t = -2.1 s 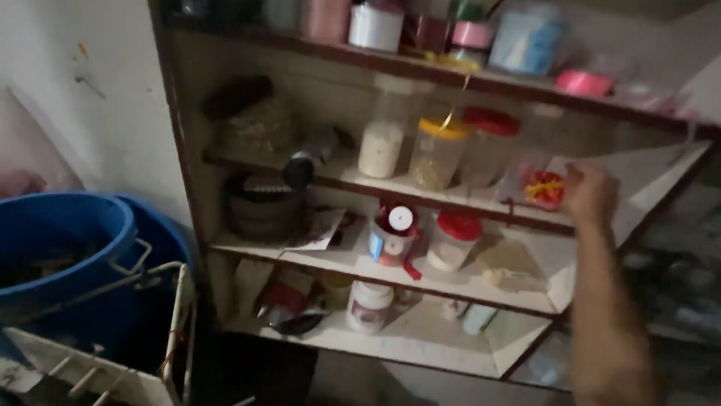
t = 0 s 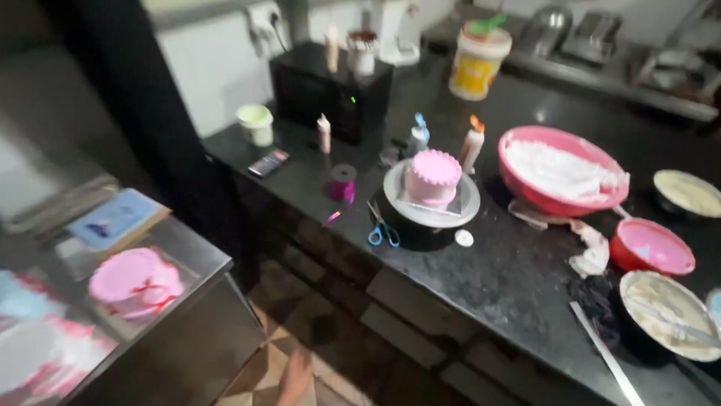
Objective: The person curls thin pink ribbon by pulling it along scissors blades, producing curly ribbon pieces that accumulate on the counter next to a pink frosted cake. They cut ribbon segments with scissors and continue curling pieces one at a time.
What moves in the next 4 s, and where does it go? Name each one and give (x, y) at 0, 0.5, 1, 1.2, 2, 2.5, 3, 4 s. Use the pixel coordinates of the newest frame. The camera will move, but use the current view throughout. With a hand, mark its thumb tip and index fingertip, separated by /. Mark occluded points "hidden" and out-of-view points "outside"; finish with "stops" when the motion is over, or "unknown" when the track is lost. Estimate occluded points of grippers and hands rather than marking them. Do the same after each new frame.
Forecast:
thin shiny pink ribbon: (335, 215) (335, 215) (341, 233) (369, 233) (484, 240) (533, 239) (531, 253) (549, 203)
left hand: (315, 359)/(302, 341) (340, 265)/(333, 262) (335, 219)/(336, 227) (349, 198)/(348, 209) (444, 256)/(438, 258) (521, 275)/(513, 281) (459, 279)/(453, 288) (515, 246)/(527, 221)

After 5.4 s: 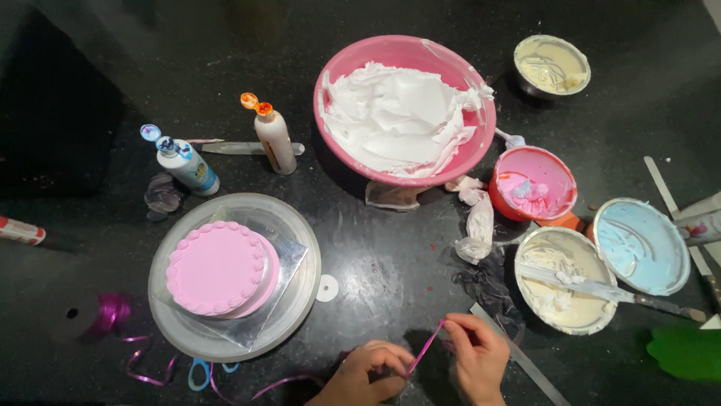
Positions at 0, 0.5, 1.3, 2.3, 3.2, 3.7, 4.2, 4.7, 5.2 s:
thin shiny pink ribbon: (425, 348) (408, 337) (396, 346) (389, 331) (396, 364) (402, 355) (392, 348) stops
left hand: (400, 385)/(399, 379) (405, 346)/(403, 344) (400, 360)/(393, 361) (381, 332)/(386, 330) (388, 374)/(384, 373) (371, 375)/(375, 373) (388, 360)/(391, 351) (390, 360)/(392, 358) (391, 364)/(394, 361)
right hand: (449, 325)/(450, 319) (417, 349)/(408, 342) (407, 351)/(404, 338) (401, 358)/(403, 347) (424, 374)/(425, 321) (432, 343)/(435, 335) (400, 364)/(398, 357) (398, 364)/(413, 354) (406, 358)/(407, 332)

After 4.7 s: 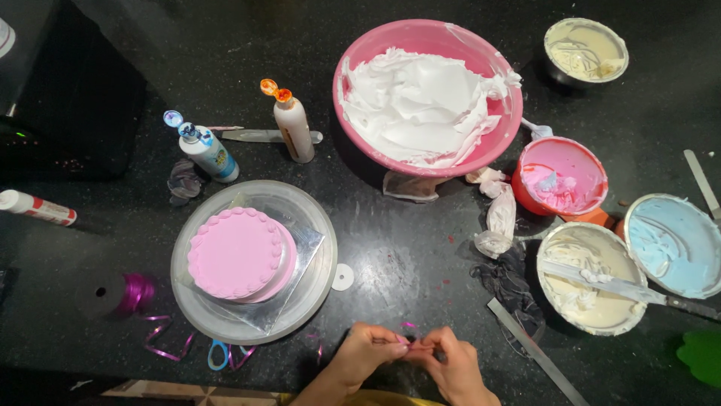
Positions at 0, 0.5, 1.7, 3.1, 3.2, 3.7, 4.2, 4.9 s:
left hand: (404, 350)/(406, 349) (405, 354)/(409, 352) (391, 326)/(393, 323) (406, 342)/(400, 338) (409, 343)/(403, 339) (400, 336)/(401, 333) (399, 339)/(402, 334) (398, 335)/(397, 330)
right hand: (412, 355)/(428, 345) (421, 348)/(422, 323) (430, 371)/(414, 351) (417, 340)/(416, 337) (419, 336)/(417, 334) (409, 345)/(410, 336) stops

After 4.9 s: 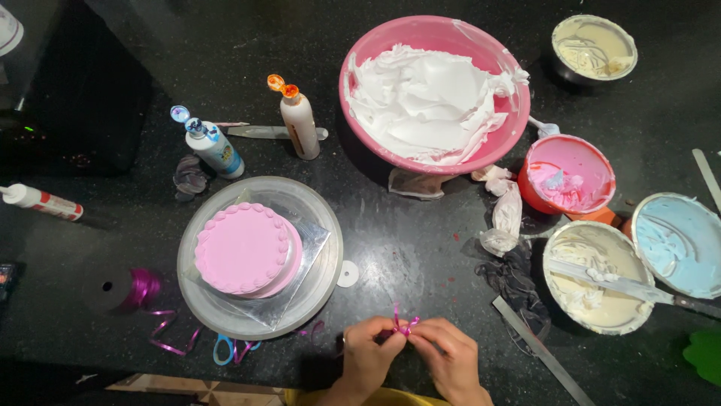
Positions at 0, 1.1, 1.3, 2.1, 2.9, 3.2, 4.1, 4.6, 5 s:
thin shiny pink ribbon: (403, 327) (408, 320) (403, 322) (414, 330) (406, 324) (414, 324) (414, 324) (420, 330) (414, 330)
left hand: (402, 330)/(400, 325) (402, 326)/(402, 322) (397, 320)/(393, 315) (409, 336)/(405, 332) (401, 322)/(404, 317) (408, 328)/(414, 321) (403, 322)/(412, 318) (408, 352)/(417, 317) (407, 343)/(413, 321)
right hand: (412, 339)/(413, 330) (416, 344)/(412, 337) (421, 360)/(411, 347) (419, 338)/(424, 336) (427, 345)/(440, 342) (420, 329)/(419, 320) (410, 337)/(421, 321) (422, 337)/(423, 327) (420, 344)/(422, 333)

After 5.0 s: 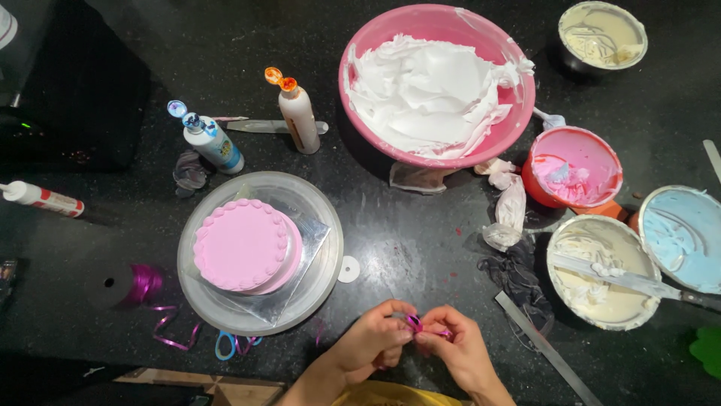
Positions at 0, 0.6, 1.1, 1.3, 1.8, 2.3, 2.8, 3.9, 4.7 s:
thin shiny pink ribbon: (415, 324) (419, 327) (416, 333) (415, 334) (409, 340) (412, 337) (411, 345) (417, 345) (415, 308)
left hand: (407, 337)/(413, 315) (415, 335)/(414, 330) (400, 326)/(398, 332) (402, 330)/(401, 336) (396, 330)/(397, 336) (399, 338)/(401, 339) (399, 338)/(400, 340) (403, 348)/(400, 349) (396, 330)/(396, 339)
right hand: (420, 337)/(422, 326) (419, 340)/(420, 328) (427, 350)/(426, 342) (427, 347)/(428, 340) (427, 352)/(425, 347) (420, 350)/(417, 348) (418, 358)/(417, 355) (423, 377)/(424, 327) (451, 287)/(443, 285)

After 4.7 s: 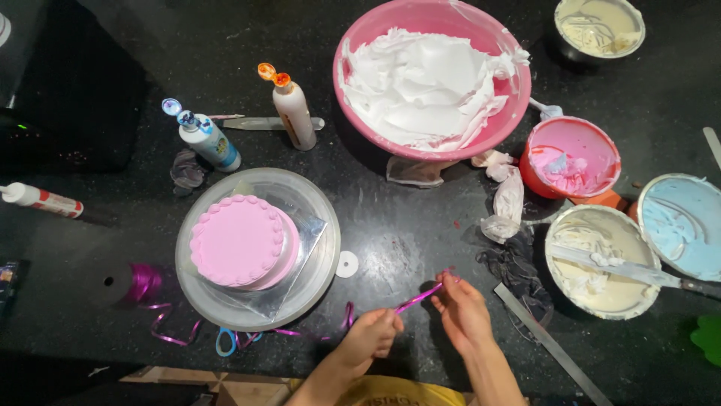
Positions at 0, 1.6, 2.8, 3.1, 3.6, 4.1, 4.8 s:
thin shiny pink ribbon: (416, 300) (370, 333) (214, 342) (236, 361) (239, 379) (236, 387) (230, 369)
blue-handled scissors: (231, 338) hidden (188, 353) (184, 396) (269, 403) (237, 399) (306, 387)
right hand: (451, 278)/(443, 276) (398, 317)/(400, 309) (259, 356)/(253, 331) outside/(262, 350) outside/(326, 370) outside/(295, 359) outside/(351, 348)

